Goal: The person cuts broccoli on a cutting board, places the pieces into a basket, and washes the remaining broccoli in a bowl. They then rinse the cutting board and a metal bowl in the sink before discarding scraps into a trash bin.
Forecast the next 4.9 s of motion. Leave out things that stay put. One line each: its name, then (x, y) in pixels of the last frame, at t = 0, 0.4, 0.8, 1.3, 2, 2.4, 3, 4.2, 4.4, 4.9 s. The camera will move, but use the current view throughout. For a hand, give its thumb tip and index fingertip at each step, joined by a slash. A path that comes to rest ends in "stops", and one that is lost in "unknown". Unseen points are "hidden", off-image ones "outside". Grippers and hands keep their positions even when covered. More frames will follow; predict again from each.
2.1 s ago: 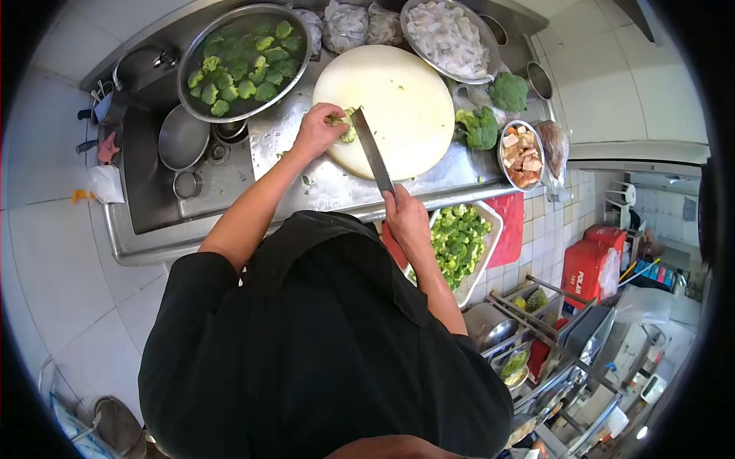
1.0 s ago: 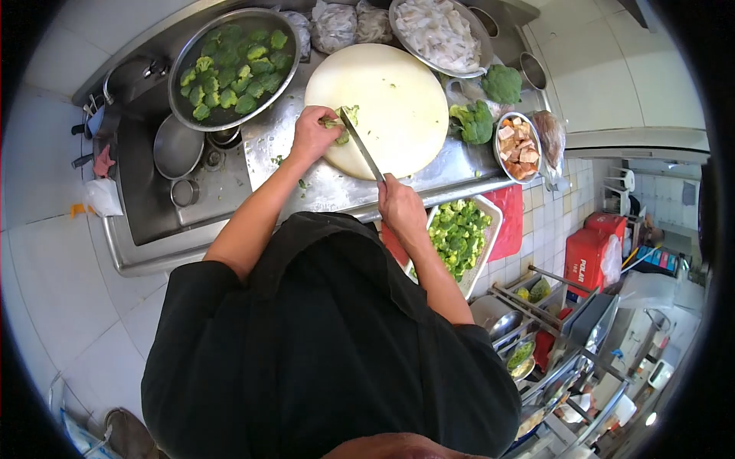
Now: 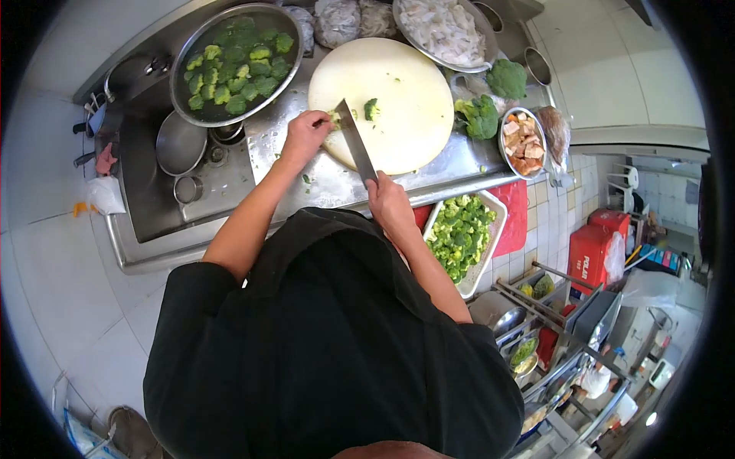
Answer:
cleaver with wooden handle: (358, 149) (372, 154) (436, 149) (337, 145) (404, 118) (404, 118) (395, 112) (372, 148) (369, 147) (391, 143)
small broccoli piece: (333, 119) (333, 116) (376, 113) hidden hidden hidden hidden hidden hidden hidden
broccoli head with long stalk: (478, 116) (478, 116) (478, 116) (478, 116) (481, 111) (495, 113) (323, 116) (322, 95) stops
left hand: (332, 126)/(328, 120) (332, 121)/(326, 110) (378, 123)/(375, 110) (248, 68)/(230, 51) (304, 91)/(301, 73) (353, 135)/(356, 119) (315, 122)/(325, 130) (330, 120)/(327, 122) stops
right hand: (370, 180)/(376, 180) (388, 184)/(388, 184) (437, 185)/(445, 181) (360, 182)/(364, 175) (469, 121)/(502, 122) (489, 132)/(520, 120) (412, 162)/(423, 142) (392, 185)/(394, 182) (389, 183)/(392, 178) (397, 180)/(397, 182)

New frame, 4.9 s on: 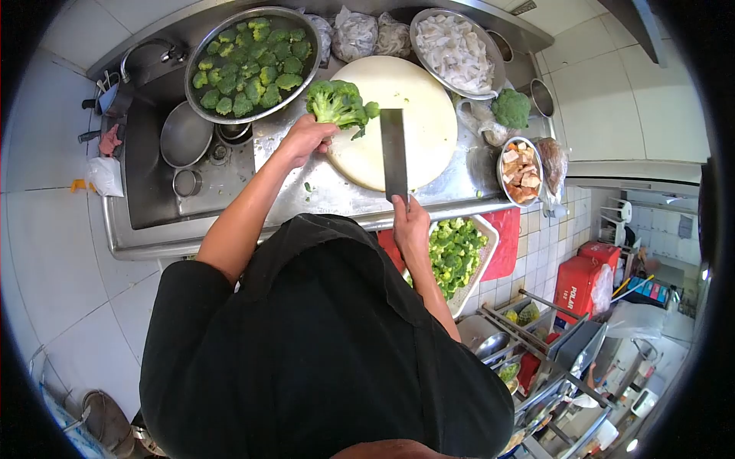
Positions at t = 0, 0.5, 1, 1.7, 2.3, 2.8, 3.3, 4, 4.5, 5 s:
cleaver with wooden handle: (395, 161) (371, 154) (386, 159) (370, 144) (377, 148) (380, 161) (377, 150) (372, 152) (390, 157) (379, 153)
left hand: (338, 129)/(336, 130) (331, 123)/(331, 127) (327, 128)/(324, 124) (338, 132)/(327, 119) (318, 126)/(320, 110) (339, 129)/(339, 134) (338, 137)/(332, 143) (339, 141)/(326, 130) (337, 131)/(332, 135) (336, 135)/(324, 129)
right hand: (398, 196)/(397, 199) (383, 190)/(385, 189) (392, 191)/(393, 190) (384, 179)/(389, 178) (389, 183)/(391, 177) (393, 194)/(395, 194) (393, 185)/(396, 183) (387, 184)/(390, 182) (403, 190)/(405, 189) (395, 187)/(397, 188)

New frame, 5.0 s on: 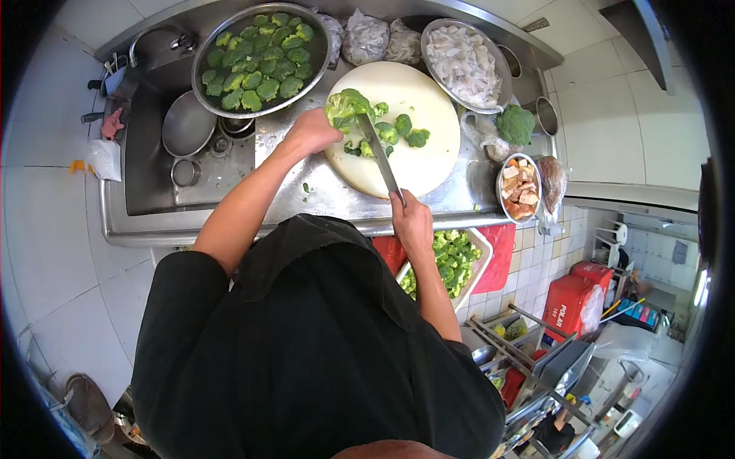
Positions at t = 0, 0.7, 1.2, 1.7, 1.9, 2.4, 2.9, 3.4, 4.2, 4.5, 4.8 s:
cleaver with wooden handle: (380, 160) (399, 171) (377, 159) (372, 152) (366, 149) (368, 155) (373, 148) (371, 143) (432, 156) (433, 147) (445, 158)
broccoli head with long stalk: (346, 110) (350, 121) (350, 120) (346, 115) (345, 118) (332, 128) (343, 113) (343, 113) (174, 268) hidden hidden
left hand: (339, 138)/(328, 131) (340, 140)/(337, 139) (339, 143)/(340, 132) (323, 131)/(322, 110) (331, 136)/(326, 109) (336, 131)/(332, 132) (342, 132)/(330, 111) (344, 131)/(334, 111) (179, 273)/(185, 252) (174, 248)/(162, 238) (298, 151)/(296, 138)
right hand: (394, 195)/(396, 196) (400, 204)/(400, 206) (391, 192)/(394, 189) (385, 188)/(389, 187) (380, 182)/(384, 181) (380, 190)/(381, 190) (384, 182)/(388, 178) (385, 181)/(390, 180) (426, 185)/(426, 201) (427, 180)/(430, 197) (434, 192)/(430, 199)

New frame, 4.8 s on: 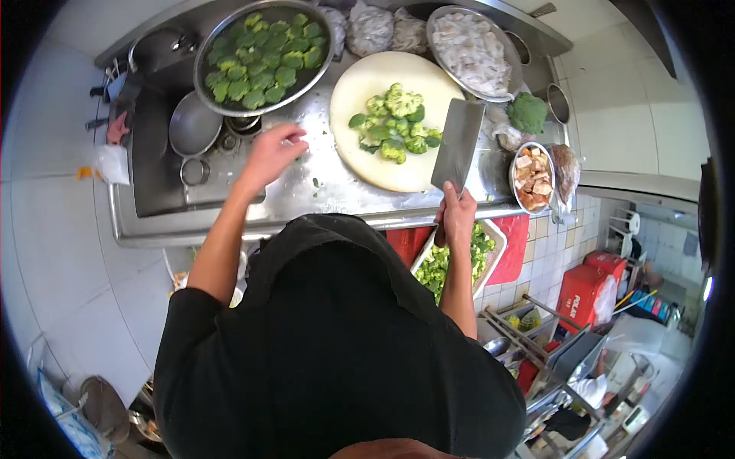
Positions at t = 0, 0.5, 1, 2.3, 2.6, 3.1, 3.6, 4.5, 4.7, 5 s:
cleaver with wooden handle: (457, 149) (402, 188) (388, 147) (393, 161) (390, 160) (382, 164) (375, 160) (447, 187) stops
broccoli crown chunk: (402, 101) (410, 101) (379, 83) (361, 131) (359, 131) (356, 130) (354, 127) hidden hidden hidden
bunch of cut broccoli florets: (390, 131) (390, 131) (390, 131) (390, 131) (390, 131) (390, 131) (390, 131) (408, 125) (400, 120) (409, 125)
left hand: (307, 146)/(304, 134) (402, 107)/(403, 87) (377, 85)/(370, 71) (356, 133)/(350, 121) (354, 135)/(349, 128) (355, 135)/(349, 129) (354, 135)/(347, 130) (381, 125)/(391, 101) (375, 108)/(376, 92) (321, 43)/(293, 16)
right hand: (447, 184)/(443, 191) (408, 226)/(408, 225) (392, 177)/(392, 182) (401, 190)/(402, 195) (399, 198)/(403, 200) (391, 201)/(395, 205) (383, 195)/(388, 199) (441, 218)/(439, 217) stops

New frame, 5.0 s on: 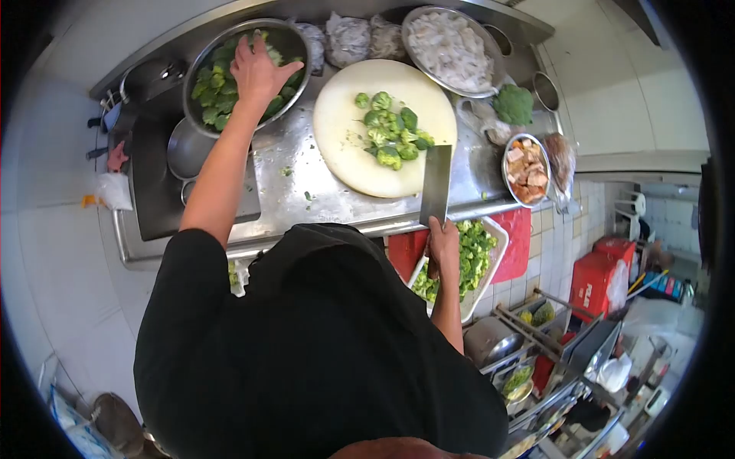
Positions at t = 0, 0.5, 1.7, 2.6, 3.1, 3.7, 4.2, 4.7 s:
cleaver with wooden handle: (435, 189) (433, 189) (438, 195) (442, 192) (443, 190) (425, 145) (354, 145) (395, 133)
bunch of cut broccoli florets: (392, 131) (401, 138) (404, 148) (381, 145) (381, 145) (336, 132) hidden hidden
left hand: (293, 61)/(263, 38) (389, 141)/(410, 113) (431, 155)/(435, 108) (324, 54)/(314, 46) (369, 114)/(379, 96) (339, 140)/(336, 123) (266, 94)/(249, 76) (243, 96)/(240, 89)
right hand: (433, 218)/(433, 222) (430, 219)/(428, 221) (432, 221)/(427, 228) (433, 221)/(430, 230) (435, 217)/(432, 226) (422, 182)/(427, 182) (355, 185)/(364, 176) (449, 212)/(453, 206)

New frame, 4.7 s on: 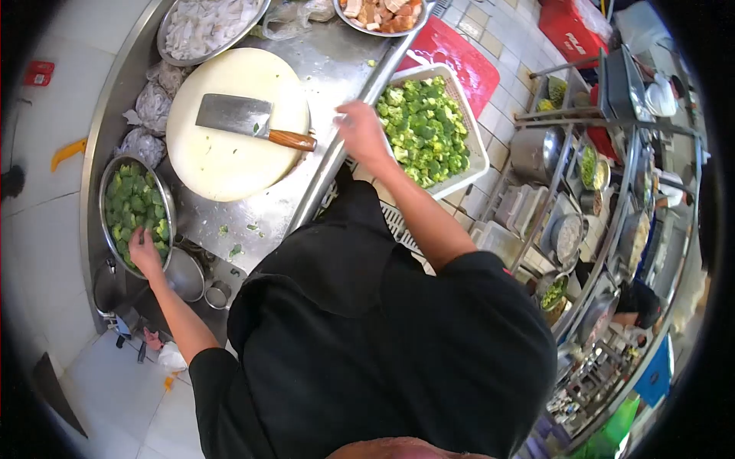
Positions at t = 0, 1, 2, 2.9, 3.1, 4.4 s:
cleaver with wooden handle: (246, 118) (246, 118) (243, 109) (260, 154) (252, 159) (242, 148)
round broccoli head: outside outside (204, 200) (189, 173) stops
left hand: (145, 231)/(141, 229) (219, 289)/(214, 285) (213, 212)/(222, 204) (191, 185)/(201, 181) (189, 184)/(197, 180) (191, 187)/(201, 185)
right hand: (339, 121)/(339, 111) outside (267, 144)/(262, 128) (280, 184)/(290, 179) (274, 186)/(280, 179) (259, 175)/(267, 169)

